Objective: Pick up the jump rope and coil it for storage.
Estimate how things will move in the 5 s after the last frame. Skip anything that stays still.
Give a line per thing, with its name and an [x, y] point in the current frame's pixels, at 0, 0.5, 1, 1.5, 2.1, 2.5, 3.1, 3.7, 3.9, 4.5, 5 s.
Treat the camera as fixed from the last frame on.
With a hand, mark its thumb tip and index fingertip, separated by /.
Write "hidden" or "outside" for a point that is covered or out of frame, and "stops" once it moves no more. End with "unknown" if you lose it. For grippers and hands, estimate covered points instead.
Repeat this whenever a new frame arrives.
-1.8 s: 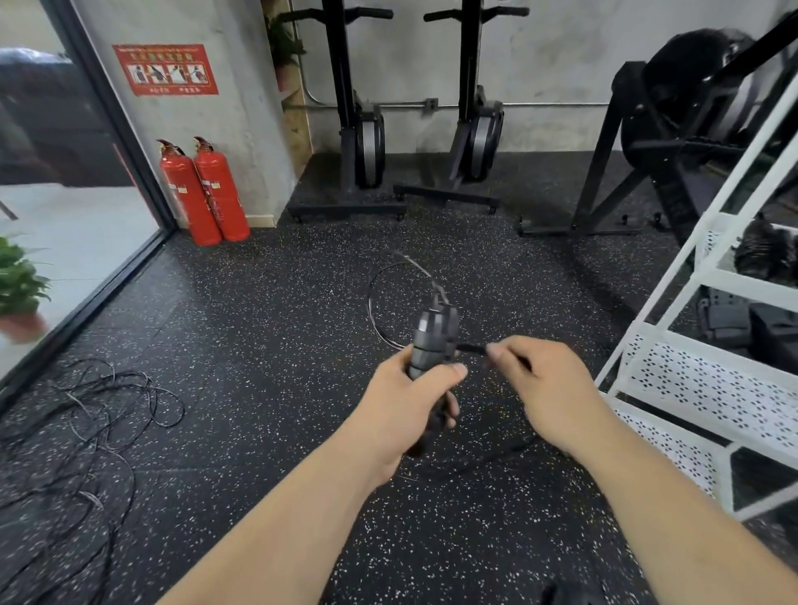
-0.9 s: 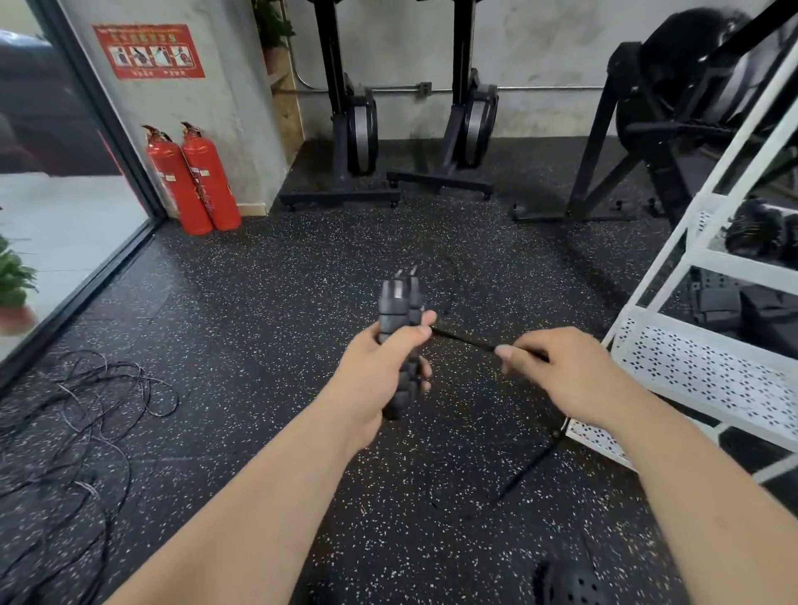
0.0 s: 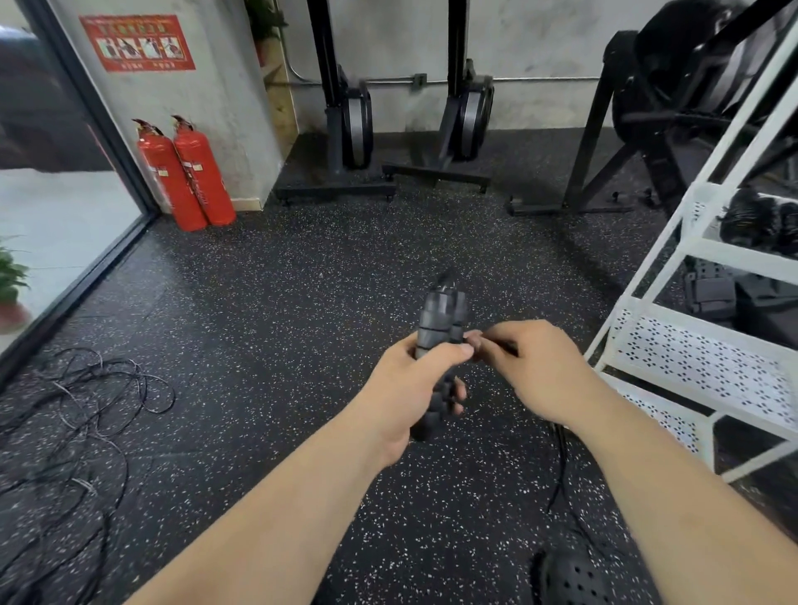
black jump rope with foam handles: [440, 349] [444, 357] [440, 354] [441, 357] [447, 363] [441, 365] [446, 349] [381, 326] [368, 336] [465, 371] [463, 378]
left hand: [470, 352]/[474, 340] [474, 353]/[477, 338] [468, 348]/[468, 336] [467, 354]/[467, 347] [475, 360]/[478, 355] [472, 354]/[468, 347] [443, 376]/[455, 332] [419, 306]/[407, 303] [396, 312]/[403, 318] [448, 396]/[458, 309] [478, 408]/[455, 349]
right hand: [471, 337]/[479, 363] [470, 342]/[480, 365] [471, 334]/[481, 358] [468, 340]/[479, 363] [473, 356]/[485, 372] [474, 349]/[479, 359] [487, 341]/[464, 315] [427, 354]/[421, 333] [406, 373]/[409, 332] [473, 337]/[457, 359] [490, 319]/[460, 367]

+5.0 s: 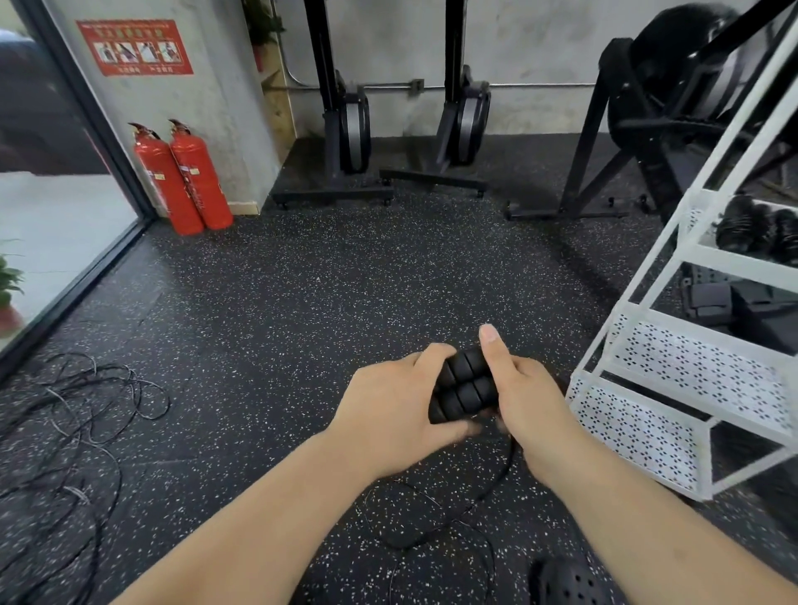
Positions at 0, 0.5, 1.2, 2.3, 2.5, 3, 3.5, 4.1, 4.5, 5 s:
black jump rope with foam handles: [461, 385] [404, 338] [461, 416] [415, 376] [433, 399] [498, 428] [449, 371] [435, 400] [494, 430] [463, 366]
left hand: [476, 416]/[453, 356] [422, 356]/[398, 333] [463, 436]/[453, 391] [411, 388]/[397, 359] [436, 412]/[421, 378] [507, 473]/[481, 395] [454, 407]/[437, 357] [437, 415]/[432, 366] [487, 470]/[475, 392] [460, 398]/[451, 346]
right hand: [488, 327]/[458, 374] [465, 368]/[462, 405] [471, 373]/[477, 374] [441, 394]/[460, 416] [452, 396]/[482, 416] [489, 378]/[500, 384] [475, 379]/[477, 419] [447, 385]/[451, 387] [482, 382]/[493, 383] [481, 386]/[469, 420]

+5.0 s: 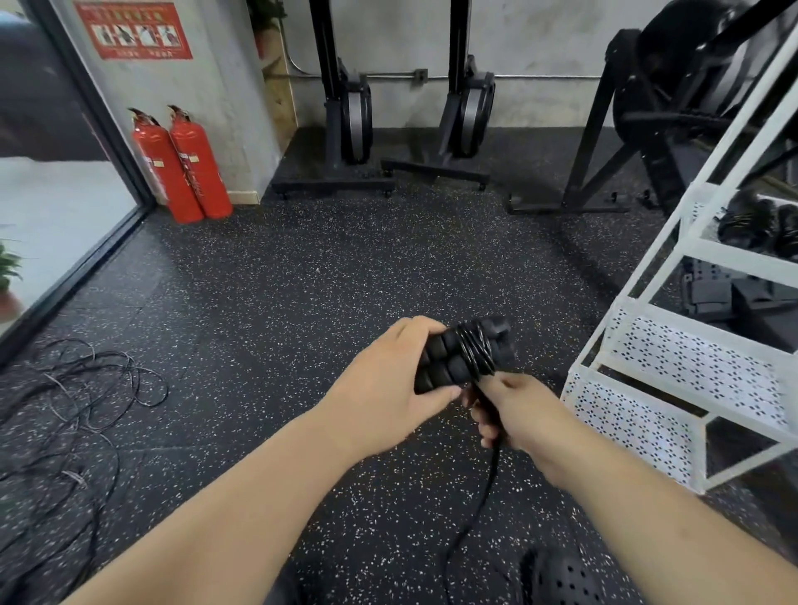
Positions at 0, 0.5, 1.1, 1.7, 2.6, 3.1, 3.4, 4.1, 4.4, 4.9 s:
black jump rope with foam handles: [459, 355] [434, 376] [501, 408] [419, 347] [517, 423] [510, 415] [488, 377] [439, 391] [489, 428] [536, 437]
left hand: [455, 387]/[448, 335] [427, 397]/[438, 357] [481, 446]/[479, 374] [423, 376]/[406, 330] [502, 471]/[492, 382] [480, 454]/[498, 364] [471, 416]/[479, 348] [428, 429]/[431, 370] [461, 457]/[482, 396] [499, 468]/[505, 405]
right hand: [477, 376]/[464, 410] [458, 370]/[471, 389] [498, 351]/[513, 385] [442, 413]/[455, 435] [506, 359]/[533, 390] [490, 341]/[514, 383] [502, 387]/[498, 408] [462, 366]/[475, 378] [493, 368]/[515, 377] [517, 365]/[536, 381]

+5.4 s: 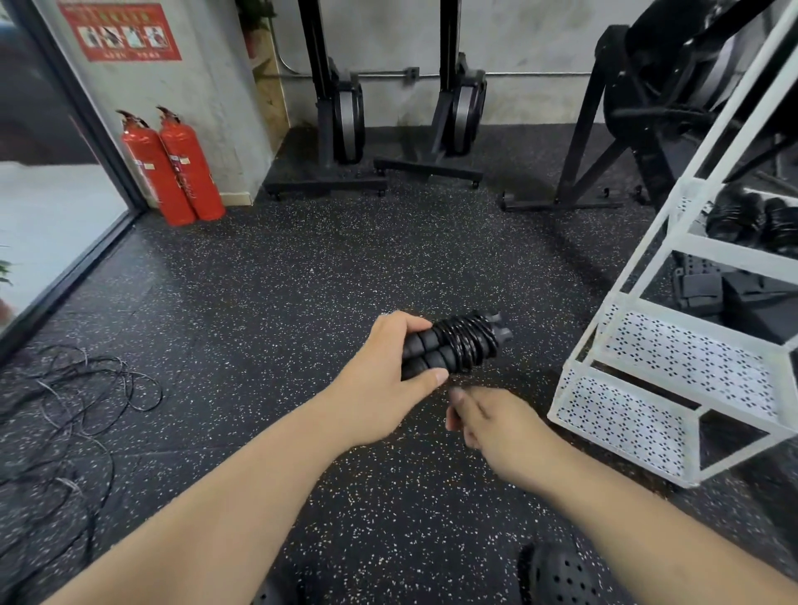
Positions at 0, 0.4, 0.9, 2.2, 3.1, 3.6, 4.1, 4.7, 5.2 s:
black jump rope with foam handles: [454, 346] [445, 381] [484, 415] [451, 351] [448, 334] [452, 347] [414, 323] [471, 330] [602, 355]
left hand: [438, 370]/[430, 328] [431, 407]/[444, 358] [444, 435]/[463, 375] [433, 313]/[449, 295] [444, 328]/[430, 283] [438, 319]/[449, 292] [405, 298]/[427, 318] [503, 333]/[473, 289] [651, 373]/[591, 299]
right hand: [454, 387]/[452, 431] [464, 381]/[465, 382] [479, 381]/[488, 360] [479, 315]/[481, 316] [481, 308]/[463, 305] [474, 305]/[484, 279] [402, 355]/[387, 353] [502, 299]/[463, 314] [646, 315]/[589, 334]

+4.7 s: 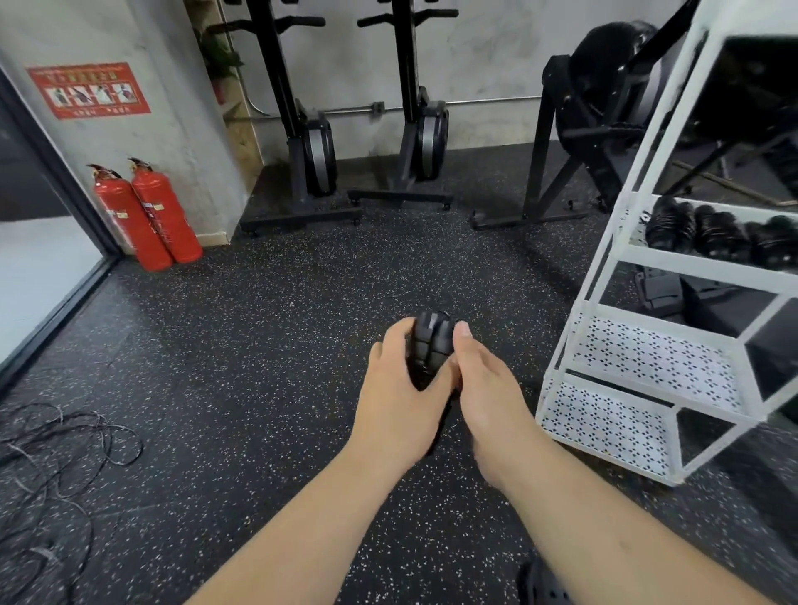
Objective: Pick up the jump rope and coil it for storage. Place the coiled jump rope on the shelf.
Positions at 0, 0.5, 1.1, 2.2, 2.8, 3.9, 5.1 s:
black jump rope with foam handles: [431, 355] [540, 366] [754, 379] [730, 372] [708, 366] hidden hidden
left hand: [461, 356]/[431, 316] [594, 382]/[534, 317] outside/[787, 331] [750, 378]/[748, 366] [694, 400]/[705, 370] [591, 327]/[583, 238] outside
right hand: [456, 324]/[422, 341] [584, 328]/[537, 350] outside/[791, 344] [729, 395]/[751, 371] [697, 391]/[750, 360] [656, 326]/[630, 258] outside

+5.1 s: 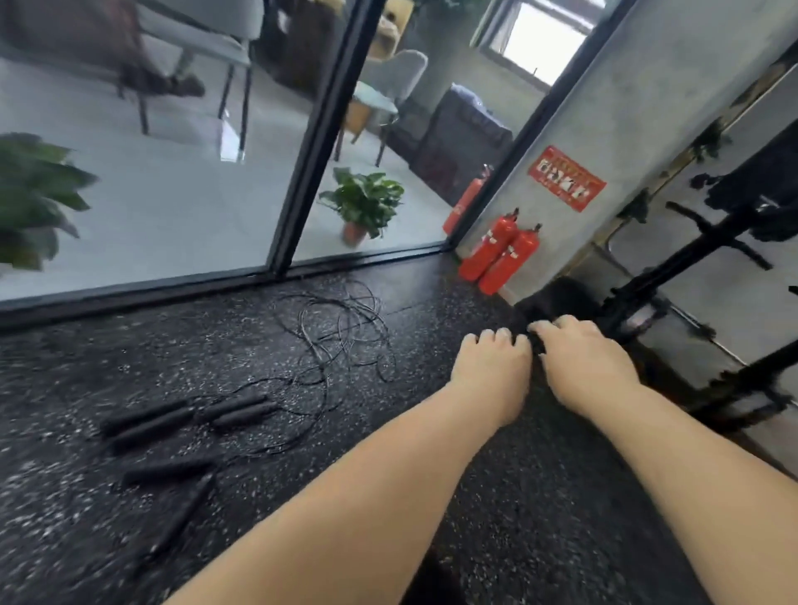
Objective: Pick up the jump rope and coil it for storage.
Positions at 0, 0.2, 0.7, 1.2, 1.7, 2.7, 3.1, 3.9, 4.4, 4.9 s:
black jump rope with foam handles: [239, 412] [239, 412] [239, 412] [236, 404] [246, 408] [746, 392] outside outside outside outside
left hand: [511, 383]/[514, 339] [432, 383]/[433, 353] [308, 413]/[309, 388] [250, 419]/[253, 386] [255, 406]/[251, 387] [684, 412]/[714, 348] outside outside outside/[741, 599] outside
right hand: [542, 354]/[530, 321] [463, 375]/[447, 344] [344, 411]/[333, 387] [294, 431]/[283, 403] [302, 434]/[295, 404] [725, 418]/[733, 359] outside outside outside outside

